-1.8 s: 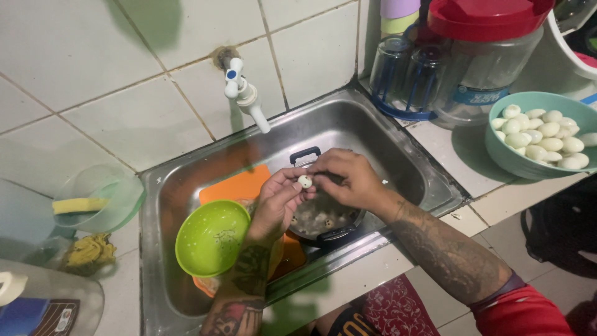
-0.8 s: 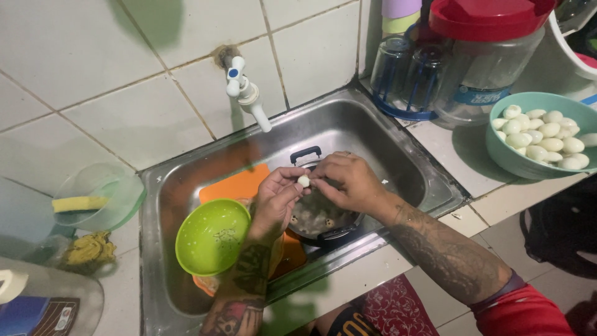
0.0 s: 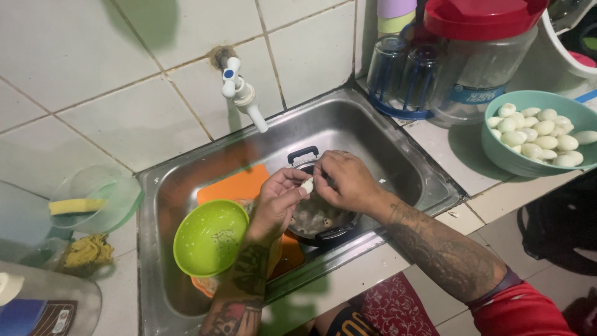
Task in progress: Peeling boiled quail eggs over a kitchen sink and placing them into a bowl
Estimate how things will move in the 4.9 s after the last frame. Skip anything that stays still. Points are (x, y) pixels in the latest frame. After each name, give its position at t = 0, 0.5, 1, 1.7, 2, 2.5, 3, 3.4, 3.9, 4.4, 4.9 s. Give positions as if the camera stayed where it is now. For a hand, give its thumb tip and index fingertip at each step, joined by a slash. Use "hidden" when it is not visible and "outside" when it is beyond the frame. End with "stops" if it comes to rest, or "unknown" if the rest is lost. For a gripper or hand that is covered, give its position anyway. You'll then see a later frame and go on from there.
white quail egg: (307, 186) (309, 192) (300, 185) (290, 175) (298, 176) (300, 176) (303, 177) (302, 178) (307, 183) stops
left hand: (307, 190)/(305, 175) (313, 190)/(310, 179) (304, 187)/(306, 171) (285, 173)/(292, 169) (297, 175)/(301, 171) (302, 176)/(302, 169) (309, 185)/(301, 169) (309, 187)/(301, 170) (315, 191)/(306, 173) (315, 190)/(305, 172) (309, 188)/(304, 173)
right hand: (313, 179)/(319, 176) (313, 180)/(320, 177) (323, 169)/(329, 166) (334, 177)/(329, 169) (305, 184)/(302, 174) (308, 176)/(312, 172) (310, 176)/(313, 172) (309, 177)/(312, 175) (313, 177)/(320, 174) (311, 179)/(313, 178) (313, 177)/(320, 176)

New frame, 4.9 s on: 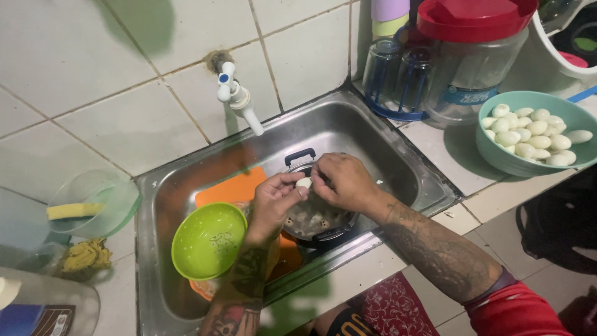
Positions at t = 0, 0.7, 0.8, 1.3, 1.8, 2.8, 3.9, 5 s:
left hand: (306, 189)/(301, 175) (294, 188)/(298, 177) (293, 189)/(300, 179) (296, 190)/(304, 183) (297, 191)/(307, 184) (294, 189)/(301, 171) (300, 189)/(304, 173) (309, 197)/(305, 182)
right hand: (310, 179)/(317, 178) (306, 180)/(300, 177) (303, 189)/(297, 185) (304, 194)/(313, 191) (304, 197)/(314, 194) (304, 189)/(308, 186) (313, 187)/(317, 184) (311, 183)/(319, 183)

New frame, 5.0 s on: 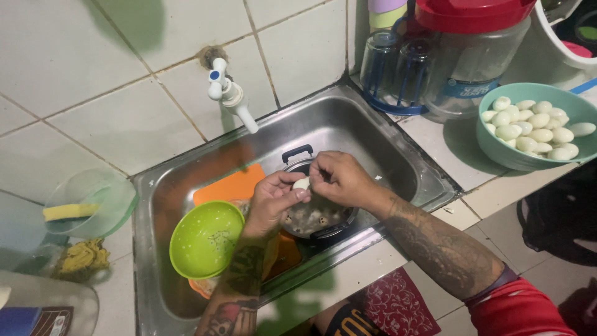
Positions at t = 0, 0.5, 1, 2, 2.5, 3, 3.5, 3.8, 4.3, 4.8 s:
left hand: (306, 194)/(302, 179) (301, 184)/(299, 172) (304, 189)/(304, 176) (279, 164)/(284, 157) (334, 125)/(338, 117) (328, 205)/(326, 189) (320, 221)/(315, 201) (316, 225)/(311, 202) (308, 204)/(309, 190) (317, 210)/(314, 199)
right hand: (308, 181)/(316, 180) (303, 191)/(292, 170) (320, 191)/(324, 189) (321, 182)/(313, 176) (329, 189)/(320, 184) (372, 163)/(369, 165) (470, 129)/(466, 119) (331, 215)/(323, 206) (321, 200)/(326, 195) (395, 205)/(382, 190)

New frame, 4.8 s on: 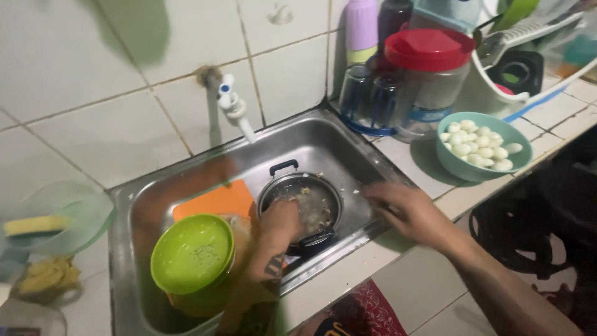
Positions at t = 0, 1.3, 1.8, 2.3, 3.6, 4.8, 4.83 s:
left hand: (301, 222)/(297, 212) (280, 184)/(282, 174) (279, 181)/(279, 182) (277, 183)/(279, 186) (281, 188)/(280, 180) stops
right hand: (375, 210)/(363, 197) (287, 188)/(280, 175) (286, 193)/(282, 183) (285, 189)/(283, 184) (287, 191)/(294, 186) stops

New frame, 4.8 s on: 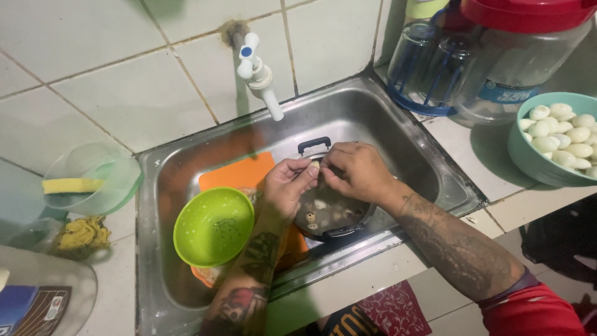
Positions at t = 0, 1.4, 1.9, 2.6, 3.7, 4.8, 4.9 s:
right hand: (320, 172)/(328, 168) (324, 166)/(328, 164) (321, 173)/(321, 167) (323, 170)/(322, 161) (324, 177)/(313, 154) (319, 174)/(321, 168) (319, 177)/(324, 172)

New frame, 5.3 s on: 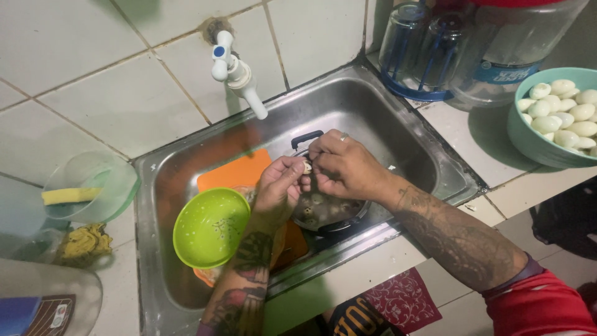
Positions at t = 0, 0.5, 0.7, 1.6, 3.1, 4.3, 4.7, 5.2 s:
speckled quail egg: (306, 168) (304, 166) (306, 168) (305, 163) (309, 170) (304, 163) (306, 164) (296, 160)
left hand: (301, 164)/(305, 161) (300, 163)/(303, 160) (303, 165)/(305, 161) (305, 171)/(299, 158) (304, 169)/(306, 158) (305, 173)/(302, 153) (305, 177)/(300, 156) (293, 169)/(295, 148)
right hand: (312, 175)/(318, 172) (311, 174)/(315, 169) (311, 175)/(316, 168) (314, 164)/(319, 163) (313, 178)/(322, 174) (324, 166)/(322, 158) (314, 167)/(317, 164) (320, 172)/(322, 164)

